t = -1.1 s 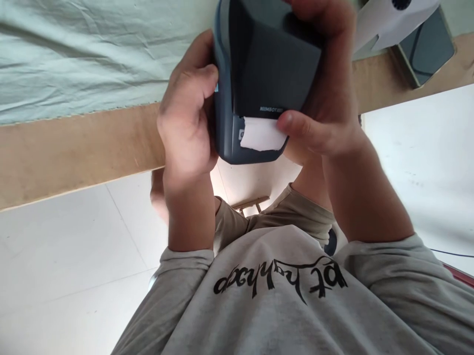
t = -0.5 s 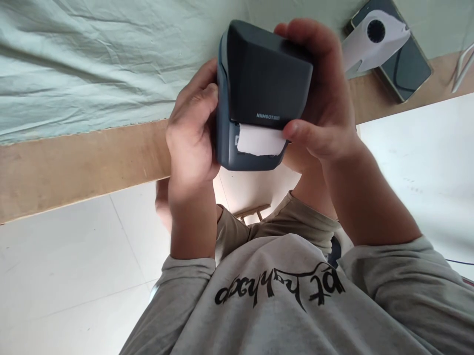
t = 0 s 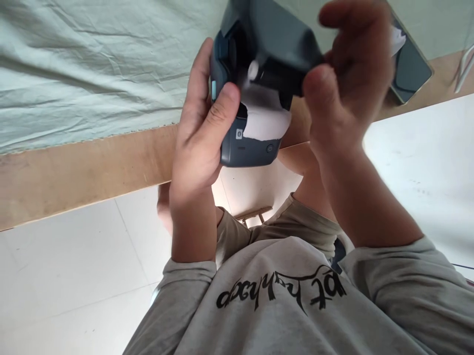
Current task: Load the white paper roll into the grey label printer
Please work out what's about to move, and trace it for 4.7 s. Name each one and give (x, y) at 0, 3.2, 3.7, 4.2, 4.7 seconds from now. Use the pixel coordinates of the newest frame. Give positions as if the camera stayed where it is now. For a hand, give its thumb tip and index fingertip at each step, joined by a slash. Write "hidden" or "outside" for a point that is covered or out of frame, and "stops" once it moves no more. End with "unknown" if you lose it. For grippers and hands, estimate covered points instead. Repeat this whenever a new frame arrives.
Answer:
grey label printer: (253, 94) (241, 98) (248, 100) (250, 93) (246, 96)
white paper roll with wide black core: (396, 41) (256, 97) (256, 109) (255, 142) (254, 137)
right hand: (315, 77)/(321, 9) (272, 117)/(260, 90) unknown

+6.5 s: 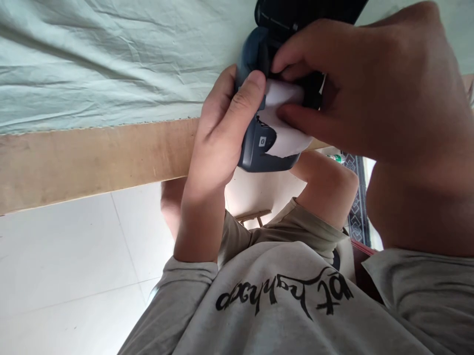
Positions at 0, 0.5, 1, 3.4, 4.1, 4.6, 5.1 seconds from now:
grey label printer: (273, 104) (275, 101) (278, 101) hidden (279, 96) (278, 100) (280, 93)
white paper roll with small core: (335, 71) (335, 71) (335, 71) (282, 106) (291, 138) (281, 141) (282, 135)
white paper roll with wide black core: (283, 104) (404, 91) (372, 53) stops
left hand: (258, 68)/(265, 100) (251, 56)/(261, 100) (245, 46)/(273, 94) unknown
right hand: (283, 105)/(277, 66) (401, 90)/(397, 71) (376, 81)/(413, 24) (305, 140)/(295, 128) (326, 90)/(313, 29) (297, 117)/(297, 46) (316, 103)/(315, 21)

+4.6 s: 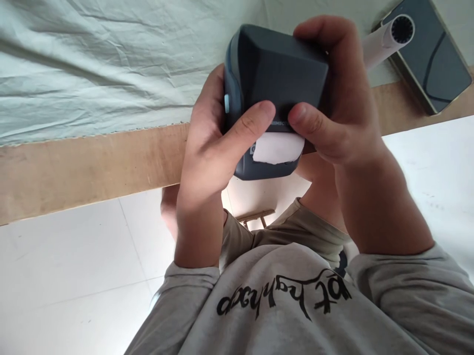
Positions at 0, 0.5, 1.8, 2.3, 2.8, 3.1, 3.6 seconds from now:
grey label printer: (274, 103) (275, 96) (267, 100) (263, 108) (267, 105) (268, 103) (267, 101)
white paper roll with small core: (278, 148) (279, 142) (275, 102) (277, 104) (394, 61) (341, 54) (332, 68)
left hand: (265, 101)/(279, 85) (216, 61)/(266, 59) (242, 74)/(255, 78) (243, 75)/(254, 84) (241, 74)/(256, 75) (242, 85)/(260, 76) (238, 72)/(256, 71)
right hand: (294, 122)/(295, 40) (315, 107)/(314, 10) unknown

